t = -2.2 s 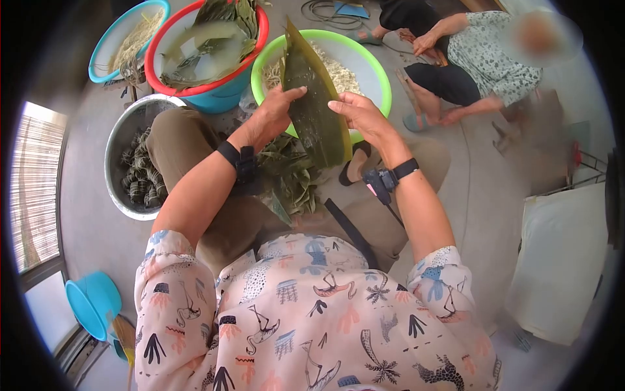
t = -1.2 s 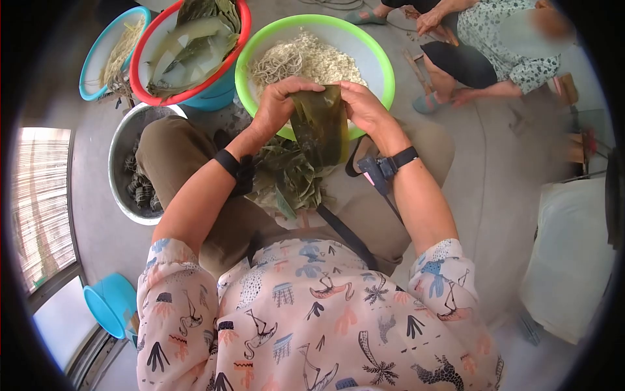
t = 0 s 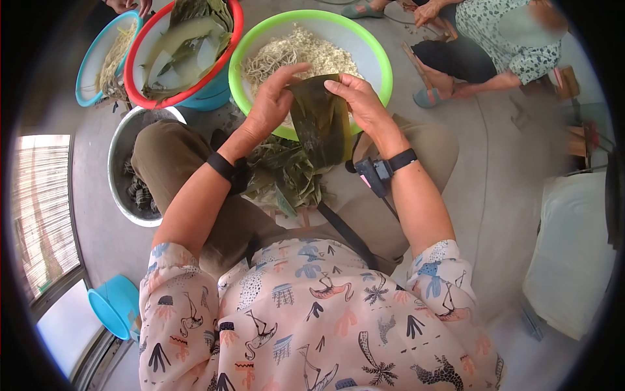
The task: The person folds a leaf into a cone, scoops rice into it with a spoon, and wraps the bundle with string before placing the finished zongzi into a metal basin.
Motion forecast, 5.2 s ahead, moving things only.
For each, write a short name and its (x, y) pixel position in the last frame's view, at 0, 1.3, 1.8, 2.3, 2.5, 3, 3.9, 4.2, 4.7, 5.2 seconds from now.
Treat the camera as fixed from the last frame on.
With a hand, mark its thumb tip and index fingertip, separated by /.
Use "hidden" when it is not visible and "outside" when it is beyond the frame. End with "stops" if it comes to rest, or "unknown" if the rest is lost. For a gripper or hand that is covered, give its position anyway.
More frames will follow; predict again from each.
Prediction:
left hand: (286, 94)/(311, 70) (308, 82)/(309, 84) (312, 86)/(312, 85) (310, 84)/(309, 82) (309, 61)/(302, 34) unknown
right hand: (329, 83)/(323, 85) (323, 80)/(323, 79) (324, 81)/(325, 81) (321, 91)/(322, 85) (324, 92)/(326, 88) (326, 96)/(326, 89) (329, 98)/(332, 91) (327, 100)/(330, 95) stops

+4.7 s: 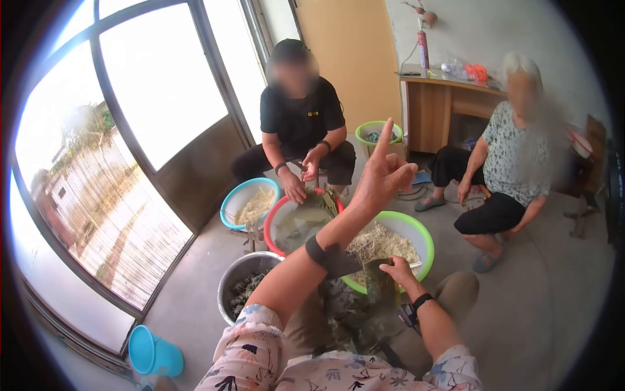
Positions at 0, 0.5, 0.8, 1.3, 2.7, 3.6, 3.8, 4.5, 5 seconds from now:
left hand: (415, 168)/(386, 123) (415, 178)/(388, 135) (414, 181)/(388, 138) (413, 183)/(388, 142) (371, 211)/(373, 192) (354, 179)/(360, 142) (341, 164)/(346, 126) (371, 171)/(369, 131) (428, 175)/(438, 130)

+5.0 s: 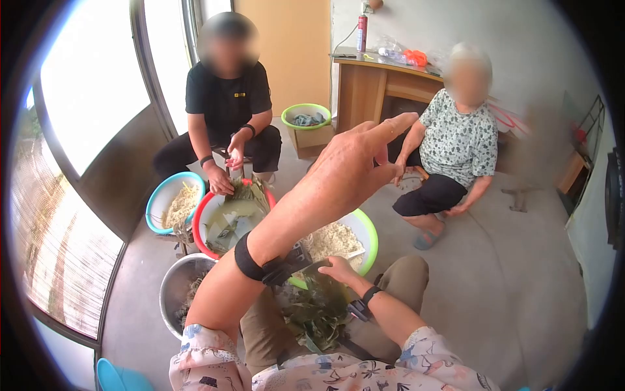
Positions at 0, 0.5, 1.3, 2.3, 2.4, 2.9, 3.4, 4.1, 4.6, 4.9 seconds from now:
large green bamboo leaf: (323, 285) (327, 288) (324, 285) (325, 284) (324, 282) (327, 282) (333, 269) stops
left hand: (393, 174)/(407, 120) (377, 197)/(387, 158) (316, 258)/(314, 248) (310, 260)/(309, 255) (310, 257)/(308, 254) (262, 219)/(252, 226) (317, 247)/(312, 242) (318, 245)/(318, 246) stops
right hand: (320, 269)/(321, 263) (321, 269)/(323, 262) (320, 267)/(323, 262) (321, 265)/(322, 260) (319, 264)/(322, 258) (322, 262)/(323, 258) (331, 250)/(329, 246) stops

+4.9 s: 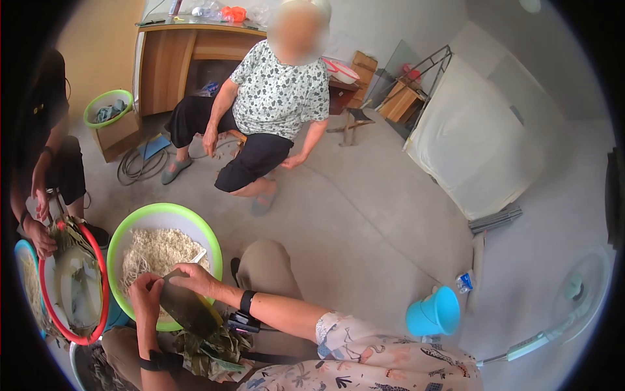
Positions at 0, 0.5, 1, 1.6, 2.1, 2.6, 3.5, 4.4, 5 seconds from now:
large green bamboo leaf: (189, 305) (189, 304) (185, 308) (181, 303) (176, 299) (174, 293) (173, 291) (168, 298) (172, 293)
left hand: (159, 283)/(157, 282) (160, 282)/(159, 281) (160, 282)/(158, 281) (162, 286)/(163, 282) (160, 279)/(154, 277) (158, 276)/(153, 268) (166, 281)/(158, 272) (158, 283)/(146, 274) (161, 284)/(152, 276)
right hand: (172, 281)/(171, 278) (172, 282)/(172, 277) (170, 280)/(168, 277) (169, 270)/(167, 267) (165, 264)/(166, 262) (167, 264)/(169, 261) (169, 274)/(175, 266) (166, 288)/(163, 269) (171, 184)/(180, 137)

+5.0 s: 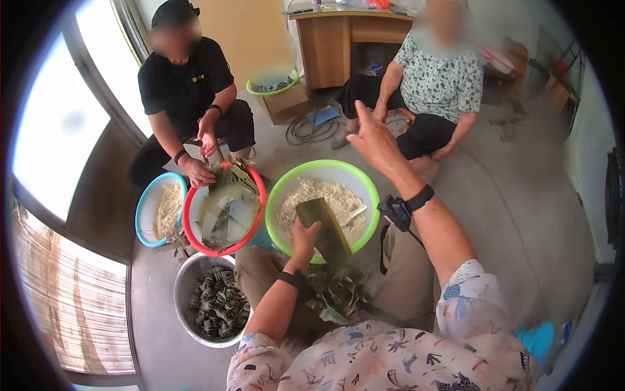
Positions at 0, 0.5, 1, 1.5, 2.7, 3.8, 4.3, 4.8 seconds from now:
left hand: (318, 223)/(312, 214) (315, 222)/(309, 215) (317, 218)/(312, 210) (323, 219)/(320, 215) (321, 217)/(313, 204) (332, 217)/(321, 201) (300, 205)/(319, 203) (294, 204)/(308, 206)
right hand: (351, 139)/(361, 104) (329, 135)/(339, 98) (330, 186)/(334, 170) (323, 193)/(322, 193) (320, 205)/(321, 197) (328, 202)/(328, 194) (317, 204)/(317, 199) (325, 209)/(316, 209)

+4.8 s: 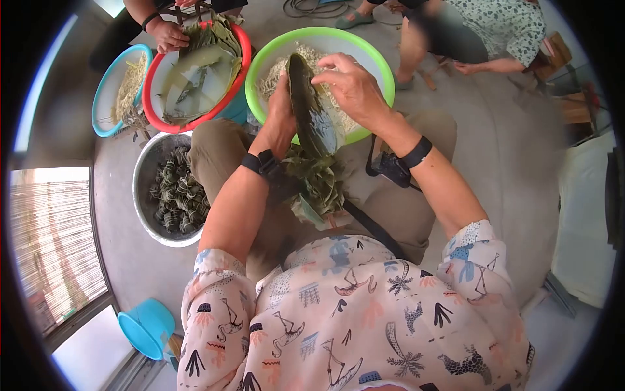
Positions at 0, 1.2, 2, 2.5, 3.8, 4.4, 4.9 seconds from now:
left hand: (286, 69)/(304, 74) (283, 74)/(307, 80) (281, 78)/(303, 81) (282, 82)/(303, 85) (283, 83)/(305, 88) (274, 77)/(298, 77) (271, 79)/(294, 78)
right hand: (332, 81)/(320, 77) (330, 95)/(328, 86) (333, 101)/(332, 95) (334, 102)/(333, 95) (330, 101)/(329, 96) (332, 85)/(330, 88) (312, 94)/(318, 82)

